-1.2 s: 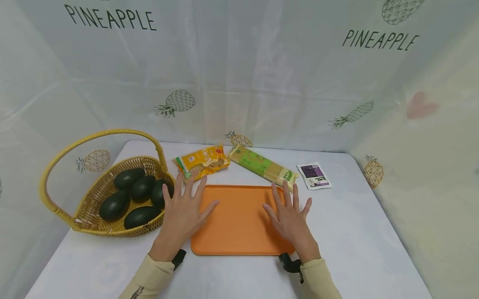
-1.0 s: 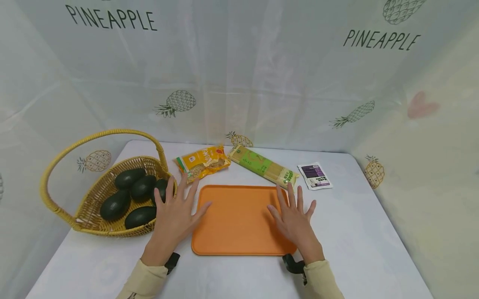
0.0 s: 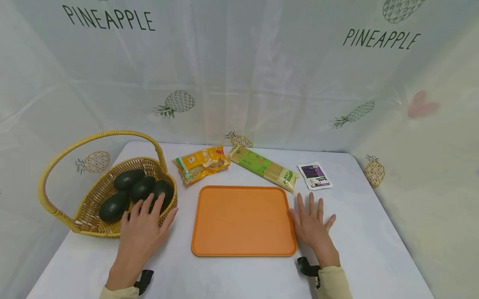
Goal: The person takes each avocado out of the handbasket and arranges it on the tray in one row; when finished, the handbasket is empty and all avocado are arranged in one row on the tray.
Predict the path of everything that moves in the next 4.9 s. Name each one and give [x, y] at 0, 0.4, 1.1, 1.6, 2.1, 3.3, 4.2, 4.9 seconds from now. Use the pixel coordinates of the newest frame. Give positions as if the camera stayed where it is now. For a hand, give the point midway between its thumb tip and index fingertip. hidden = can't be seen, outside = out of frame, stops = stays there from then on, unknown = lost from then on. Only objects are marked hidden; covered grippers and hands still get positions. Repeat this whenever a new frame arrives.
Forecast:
dark green avocado: [142, 218] [142, 218] [142, 218] [149, 212] [146, 211] [167, 190] [202, 200] [207, 204]
left hand: [167, 205] [158, 212] [151, 216] [147, 217] [143, 216] [167, 190] [202, 202] [206, 208]

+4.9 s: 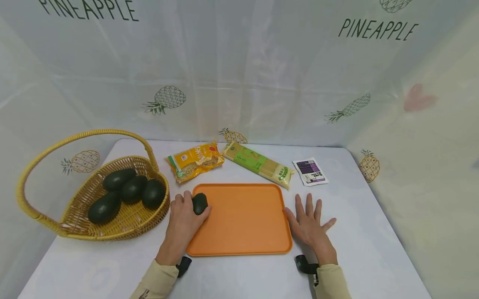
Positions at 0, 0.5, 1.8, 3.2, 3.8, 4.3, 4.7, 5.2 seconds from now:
left hand: [200, 207] [200, 205] [200, 205] [190, 196] [161, 193] [155, 198] [156, 201] [156, 203]

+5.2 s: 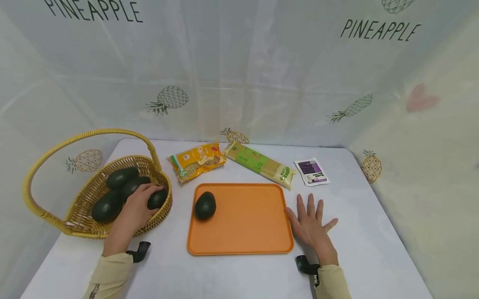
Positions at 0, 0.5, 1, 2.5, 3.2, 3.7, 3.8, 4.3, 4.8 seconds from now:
dark green avocado: [156, 198] [152, 197] [149, 194] [178, 195] [197, 196] [209, 197] [211, 197] [219, 197] [226, 198]
left hand: [158, 202] [154, 201] [151, 198] [180, 202] [201, 204] [214, 204] [215, 203] [224, 204] [229, 206]

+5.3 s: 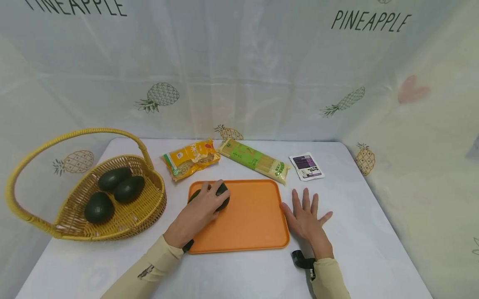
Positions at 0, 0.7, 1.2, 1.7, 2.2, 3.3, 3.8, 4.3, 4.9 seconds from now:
left hand: [223, 208] [223, 211] [226, 212] [231, 211] [224, 210] [222, 205] [209, 205] [195, 201] [174, 200]

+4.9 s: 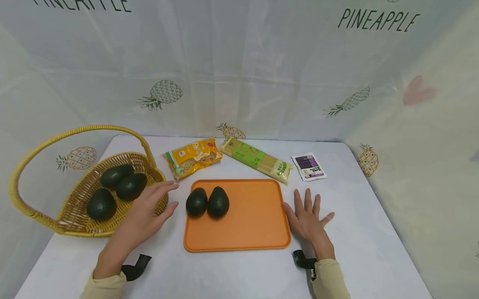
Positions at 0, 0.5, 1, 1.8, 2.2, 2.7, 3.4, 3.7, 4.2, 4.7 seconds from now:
dark green avocado: [101, 204] [101, 204] [101, 204] [103, 205] [103, 201] [108, 196] [123, 190] [135, 190] [152, 193] [168, 192]
left hand: [176, 198] [139, 189] [119, 191] [108, 206] [105, 202] [113, 197] [130, 198] [141, 198] [161, 202] [175, 203]

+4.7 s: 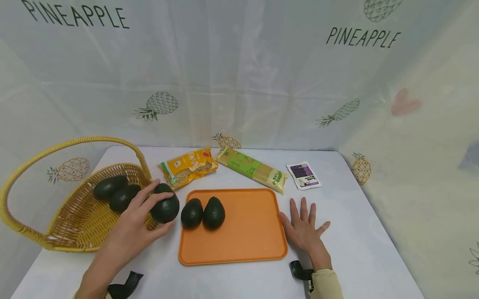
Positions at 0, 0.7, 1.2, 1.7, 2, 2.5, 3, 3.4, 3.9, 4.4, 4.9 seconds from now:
dark green avocado: [164, 203] [182, 206] [192, 204] [204, 205] [212, 206] [220, 206] [228, 205] [233, 205] [236, 206] [238, 210] [239, 211]
left hand: [170, 213] [189, 216] [200, 214] [213, 215] [221, 216] [230, 216] [238, 214] [241, 215] [244, 216] [246, 220] [247, 219]

